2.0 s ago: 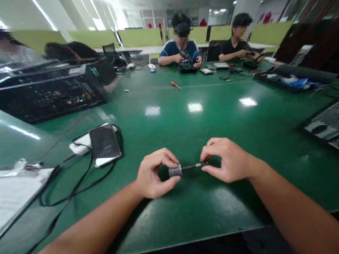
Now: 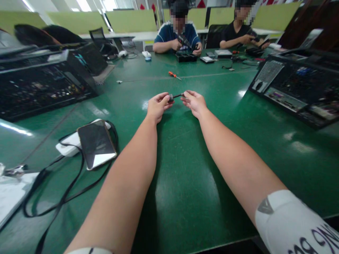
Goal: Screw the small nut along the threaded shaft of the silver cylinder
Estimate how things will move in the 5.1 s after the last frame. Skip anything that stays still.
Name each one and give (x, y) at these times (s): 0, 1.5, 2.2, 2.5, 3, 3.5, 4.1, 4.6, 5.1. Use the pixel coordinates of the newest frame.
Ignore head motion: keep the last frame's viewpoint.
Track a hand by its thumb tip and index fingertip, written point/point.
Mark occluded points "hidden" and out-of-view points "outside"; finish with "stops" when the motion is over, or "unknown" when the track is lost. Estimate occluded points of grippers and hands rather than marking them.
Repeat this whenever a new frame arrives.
silver cylinder with threaded shaft: (172, 98) (186, 172) (187, 172) (188, 174) (187, 173) (186, 172) (185, 170) stops
small black coil spring: (183, 95) (194, 170) (195, 169) (198, 171) (197, 169) (197, 168) (199, 166) stops
left hand: (170, 97)/(168, 94) (186, 180)/(188, 178) (187, 181)/(188, 170) (188, 183)/(191, 172) (188, 183)/(190, 170) (187, 181)/(189, 170) (185, 179)/(186, 168) stops
right hand: (184, 92)/(185, 92) (196, 184)/(190, 169) (196, 183)/(191, 169) (195, 178)/(191, 174) (194, 177)/(190, 171) (196, 175)/(191, 170) (198, 172)/(192, 168) stops

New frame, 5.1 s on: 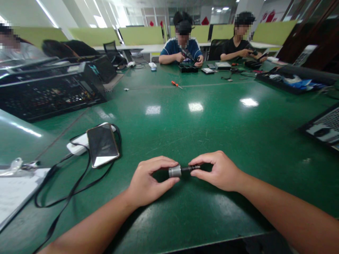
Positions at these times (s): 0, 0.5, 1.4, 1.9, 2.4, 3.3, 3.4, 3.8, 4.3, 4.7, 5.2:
silver cylinder with threaded shaft: (178, 171) (178, 171) (176, 172) (175, 172) (173, 171) (166, 101) (173, 102) (177, 104) (182, 102) (183, 131) (183, 162)
small black coil spring: (193, 168) (194, 168) (197, 168) (200, 166) (201, 165) (211, 106) (204, 103) (189, 101) (187, 100) (189, 132) (192, 159)
left hand: (179, 178)/(179, 169) (178, 179)/(179, 169) (176, 180)/(178, 170) (176, 180)/(177, 169) (173, 179)/(174, 168) (169, 104)/(166, 99) (174, 105)/(171, 99) (178, 108)/(177, 101) (182, 108)/(181, 101) (185, 138)/(183, 129) (186, 169)/(183, 161)
right hand: (192, 173)/(188, 169) (192, 174)/(188, 170) (195, 173)/(192, 169) (197, 173)/(194, 169) (198, 171)/(195, 167) (211, 99)/(212, 98) (205, 99)/(206, 97) (188, 98)/(189, 98) (181, 99)/(182, 101) (205, 110)/(202, 110) (191, 183)/(183, 155)

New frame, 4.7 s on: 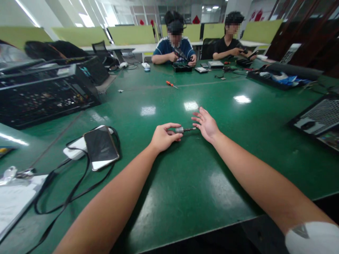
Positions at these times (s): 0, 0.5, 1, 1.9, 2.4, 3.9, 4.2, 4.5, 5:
silver cylinder with threaded shaft: (181, 130) (184, 159) (184, 161) (185, 164) (185, 172) (183, 166) stops
small black coil spring: (188, 130) (192, 156) (193, 159) (194, 161) (193, 169) (196, 162) (198, 161) (199, 160) (201, 159)
left hand: (184, 136)/(181, 128) (186, 165)/(183, 158) (186, 169)/(183, 161) (187, 173)/(185, 162) (187, 180)/(186, 170) (184, 174)/(182, 164) stops
right hand: (201, 108)/(198, 109) (192, 177)/(183, 152) (192, 176)/(189, 162) (192, 172)/(188, 163) (192, 176)/(193, 171) (195, 168)/(192, 163) (196, 167)/(194, 163) (198, 166)/(197, 163) (199, 165)/(197, 162)

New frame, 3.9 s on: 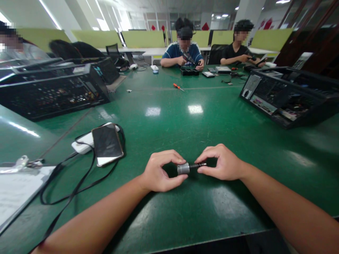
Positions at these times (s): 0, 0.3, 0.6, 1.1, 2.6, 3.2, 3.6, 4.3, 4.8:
silver cylinder with threaded shaft: (186, 169) (186, 168) (186, 168) (185, 168) (179, 153) (178, 106) (178, 107) (180, 113) (189, 129)
small black coil spring: (200, 165) (201, 165) (203, 164) (204, 163) (209, 143) (198, 105) (190, 104) (187, 112) (195, 130)
left hand: (186, 176)/(186, 166) (187, 176)/(186, 166) (186, 176)/(186, 166) (186, 175)/(185, 166) (181, 160)/(179, 151) (179, 109)/(176, 104) (181, 110)/(180, 105) (182, 114)/(181, 112) (191, 134)/(186, 128)
right hand: (198, 172)/(195, 166) (200, 170)/(198, 167) (202, 170)/(200, 167) (202, 168)/(200, 165) (207, 149)/(203, 138) (198, 103)/(198, 101) (189, 104)/(190, 104) (187, 112)/(188, 109) (197, 112)/(194, 112)

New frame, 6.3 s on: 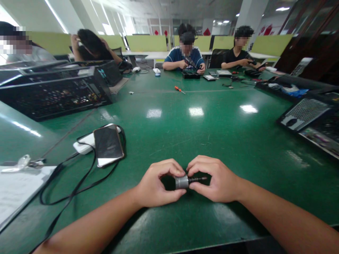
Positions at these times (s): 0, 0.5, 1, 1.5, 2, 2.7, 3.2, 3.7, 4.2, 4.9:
silver cylinder with threaded shaft: (184, 182) (184, 183) (183, 182) (183, 181) (183, 181) (182, 180) (181, 180) (179, 178) (179, 177) (177, 175)
small black coil spring: (194, 180) (194, 180) (193, 179) (193, 179) (194, 178) (195, 177) (195, 176) (197, 174) (199, 174) (202, 171)
left hand: (185, 192)/(183, 181) (186, 192)/(183, 181) (184, 191)/(183, 180) (184, 189)/(183, 179) (184, 189)/(182, 179) (182, 189)/(182, 178) (182, 188)/(180, 177) (180, 186)/(179, 176) (179, 186)/(178, 176) (178, 183)/(176, 174)
right hand: (191, 187)/(189, 181) (191, 187)/(190, 182) (193, 186)/(191, 181) (193, 186)/(192, 181) (194, 186)/(193, 180) (195, 184)/(195, 178) (196, 183)/(195, 177) (197, 181)/(196, 176) (197, 180)/(197, 175) (199, 176)/(198, 172)

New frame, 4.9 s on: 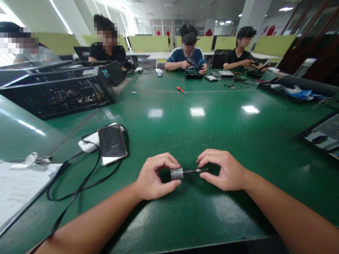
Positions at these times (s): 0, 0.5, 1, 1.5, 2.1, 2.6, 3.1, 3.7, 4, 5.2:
silver cylinder with threaded shaft: (180, 174) (178, 173) (168, 125) (174, 104) (179, 108) (179, 111) (182, 165) (185, 169) (185, 172) (186, 173)
small black coil spring: (204, 170) (205, 170) (213, 125) (200, 108) (189, 107) (184, 113) (190, 165) (194, 167) (194, 171) (194, 172)
left hand: (180, 182)/(179, 173) (179, 182)/(177, 173) (171, 127)/(165, 123) (175, 106)/(173, 103) (179, 108)/(178, 105) (184, 114)/(180, 110) (184, 177)/(179, 162) (188, 179)/(182, 167) (188, 181)/(184, 170) (187, 182)/(183, 172)
right hand: (201, 176)/(200, 171) (204, 176)/(203, 173) (210, 120)/(212, 117) (200, 103)/(201, 102) (189, 105)/(188, 104) (181, 111)/(183, 111) (202, 149)/(198, 142) (197, 177)/(193, 166) (194, 177)/(192, 172) (194, 177)/(191, 173)

